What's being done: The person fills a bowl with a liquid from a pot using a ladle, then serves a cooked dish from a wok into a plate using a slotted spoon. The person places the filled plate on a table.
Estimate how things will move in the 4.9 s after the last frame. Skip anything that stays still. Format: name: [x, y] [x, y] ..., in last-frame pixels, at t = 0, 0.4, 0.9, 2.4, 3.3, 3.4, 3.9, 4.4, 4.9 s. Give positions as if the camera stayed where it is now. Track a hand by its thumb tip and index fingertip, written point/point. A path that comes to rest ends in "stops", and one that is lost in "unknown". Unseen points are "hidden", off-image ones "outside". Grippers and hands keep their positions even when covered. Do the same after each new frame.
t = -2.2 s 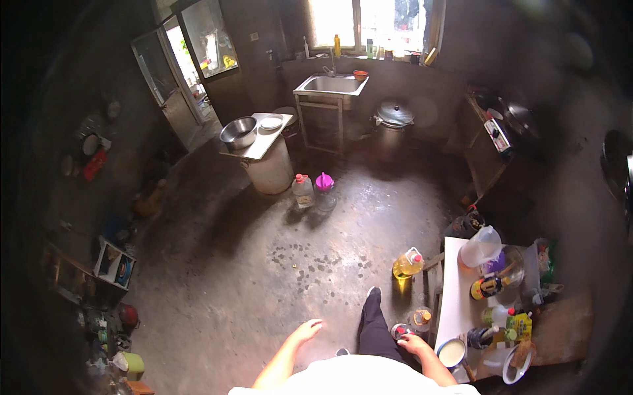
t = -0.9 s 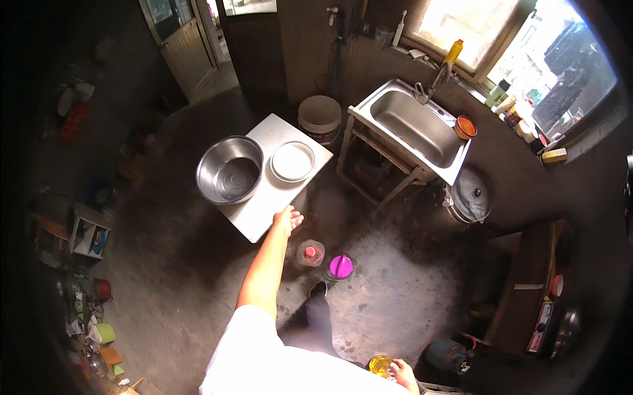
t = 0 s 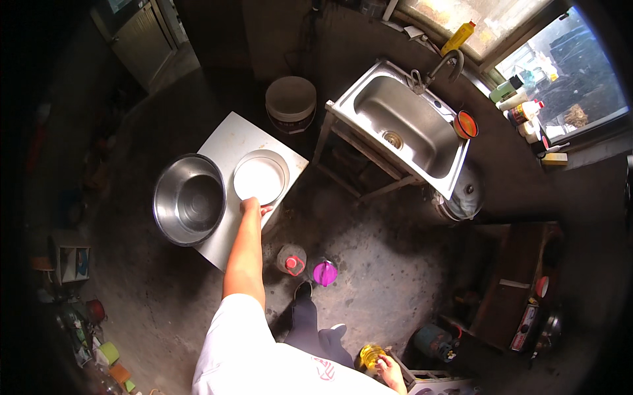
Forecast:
white enamel plate with dark rim: [260, 178] [262, 175] [374, 214] [539, 256] [446, 269] [423, 287] [424, 285] [351, 290] [324, 353]
steel wok lid with black knob: [552, 329] [552, 329] [552, 329] [552, 329] [535, 336] [539, 329] [556, 302] [577, 256] [466, 178]
left hand: [250, 198]/[255, 202] [249, 193]/[245, 187] [336, 221]/[330, 201] [516, 242]/[524, 238] [417, 268]/[410, 271] [396, 281]/[387, 289] [394, 287]/[386, 292] [329, 289]/[323, 290] [325, 354]/[311, 358]
right hand: [379, 362]/[377, 357] [388, 355]/[387, 350] [416, 333]/[418, 324] [523, 328]/[522, 324] [551, 336]/[547, 341] [556, 332]/[553, 338] unknown

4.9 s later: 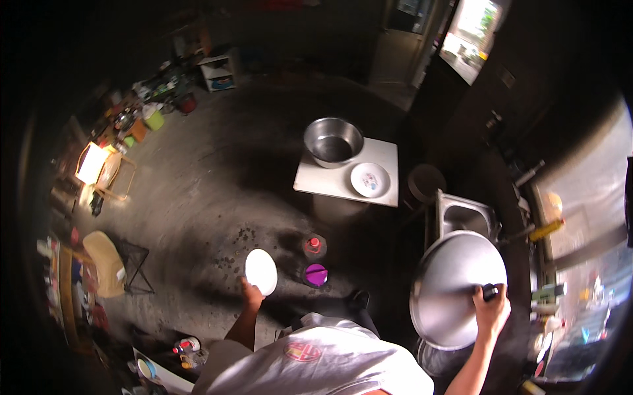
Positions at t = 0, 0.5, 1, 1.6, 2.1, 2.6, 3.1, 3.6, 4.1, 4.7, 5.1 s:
white enamel plate with dark rim: [261, 272] [257, 354] [290, 371] [344, 390] outside outside outside outside outside outside outside
steel wok lid with black knob: [461, 289] [368, 170] [329, 144] [331, 149] [330, 149] [333, 144] hidden hidden hidden hidden hidden
left hand: [251, 286]/[242, 275] [260, 357]/[253, 360] [304, 383]/[294, 389] [359, 394]/outside outside outside outside outside outside outside outside
right hand: [480, 290]/[493, 289] [373, 153]/[385, 146] [328, 134]/[338, 125] [329, 135]/[336, 125] [328, 131]/[337, 123] [333, 119]/[332, 113] [277, 198]/[271, 193] [220, 351]/[214, 350] outside unknown

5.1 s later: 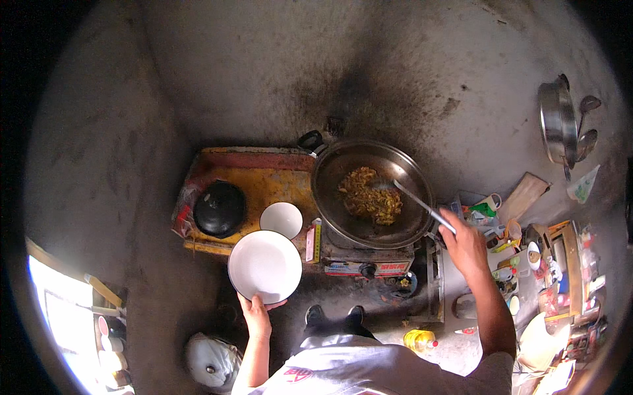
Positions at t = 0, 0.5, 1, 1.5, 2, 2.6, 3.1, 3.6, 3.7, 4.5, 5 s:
white enamel plate with dark rim: [265, 268] [271, 272] [278, 268] [280, 266] [278, 255] [278, 245] [275, 236] [269, 233] [267, 229] [326, 187] [349, 179]
metal slotted spoon: [394, 184] [378, 182] [369, 160] [356, 171] [373, 191] [400, 196] [402, 193] [386, 201] [373, 206] [393, 159] [379, 161]
left hand: [258, 295]/[245, 278] [268, 303]/[254, 288] [273, 298]/[260, 285] [271, 294]/[258, 278] [267, 281]/[256, 265] [264, 268]/[255, 252] [260, 259]/[252, 245] [253, 255]/[249, 241] [252, 250]/[247, 237] [312, 202]/[312, 190] [339, 202]/[336, 184]
right hand: [443, 228]/[446, 209] [427, 203]/[422, 189] [413, 195]/[408, 180] [410, 200]/[402, 185] [424, 211]/[421, 197] [431, 227]/[429, 212] [433, 230]/[436, 213] [416, 238]/[416, 227] [404, 240]/[401, 233] [456, 197]/[442, 193] [440, 247]/[442, 218]

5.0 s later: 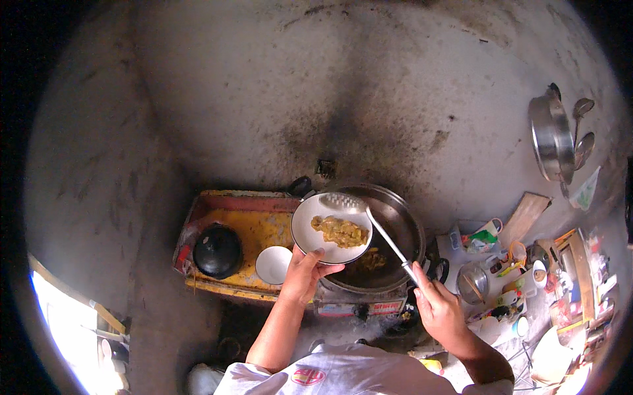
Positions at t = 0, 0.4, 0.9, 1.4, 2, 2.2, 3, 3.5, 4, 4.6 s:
white enamel plate with dark rim: [331, 228] [283, 256] [265, 292] [270, 281] [308, 255] [324, 250] [318, 243] [314, 244] [278, 278] [273, 288]
metal slotted spoon: [362, 207] [375, 213] [369, 219] [335, 269] [357, 220] [354, 231] [383, 229] [358, 218] [383, 256] [372, 239]
left hand: [321, 251]/[319, 233] [265, 281]/[270, 267] [253, 315]/[253, 301] [250, 304]/[254, 289] [297, 279]/[295, 258] [313, 274]/[308, 251] [311, 270]/[304, 250] [308, 271]/[300, 252] [272, 306]/[269, 289] [268, 316]/[264, 298]
right hand: [420, 292]/[420, 265] [420, 258]/[419, 242] [412, 249]/[409, 237] [388, 279]/[379, 279] [437, 270]/[422, 257] [422, 297]/[415, 272] [424, 301]/[423, 281] [424, 299]/[423, 272] [418, 297]/[419, 280] [411, 284]/[411, 266]

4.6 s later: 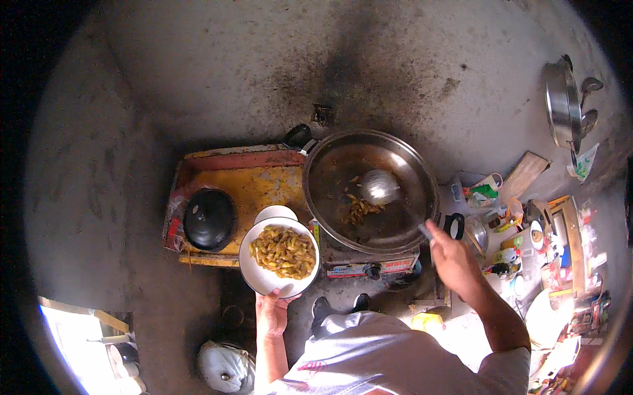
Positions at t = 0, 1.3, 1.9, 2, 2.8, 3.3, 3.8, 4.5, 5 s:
white enamel plate with dark rim: [279, 257] [321, 224] [288, 243] [286, 246] [279, 269] [280, 271] [282, 268] stops
metal slotted spoon: [390, 194] [369, 181] [395, 171] [398, 176] [353, 204] [361, 184] [343, 176] [336, 228] [295, 233]
left hand: [278, 290]/[269, 269] [317, 261]/[309, 234] [288, 281]/[278, 253] [285, 283]/[275, 256] [280, 304]/[271, 282] [283, 303]/[273, 282] [282, 300]/[274, 281] stops
right hand: [435, 245]/[433, 224] [449, 279]/[447, 245] [448, 234]/[445, 211] [444, 228]/[442, 207] [429, 223]/[418, 203] [433, 203]/[424, 186] [409, 206]/[401, 189] [409, 236]/[400, 234] [401, 293]/[391, 269]

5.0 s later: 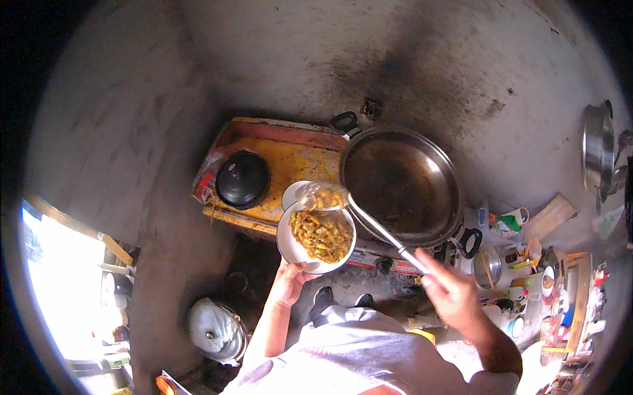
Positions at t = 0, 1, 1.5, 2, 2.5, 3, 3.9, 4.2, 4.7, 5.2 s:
white enamel plate with dark rim: [316, 235] [316, 237] [317, 234] [315, 233] [315, 237] [317, 236] [319, 236] [316, 235] [315, 235] [338, 240]
metal slotted spoon: [343, 198] [388, 215] [343, 206] [427, 179] [380, 191] [413, 188] [338, 207] [367, 187] [411, 177] [417, 144]
left hand: [303, 264]/[301, 244] [302, 264]/[302, 246] [303, 261]/[302, 241] [302, 261]/[301, 241] [301, 263]/[301, 243] [301, 262]/[302, 242] [302, 262]/[302, 242] [302, 264]/[303, 243] [296, 261]/[301, 241] [300, 248]/[315, 235]
right hand: [426, 279]/[424, 253] [451, 240]/[443, 237] [412, 285]/[407, 263] [458, 225]/[460, 212] [439, 257]/[435, 242] [457, 249]/[460, 233] [410, 295]/[406, 274] [428, 281]/[433, 258] [426, 244]/[434, 222] [446, 293]/[464, 279]

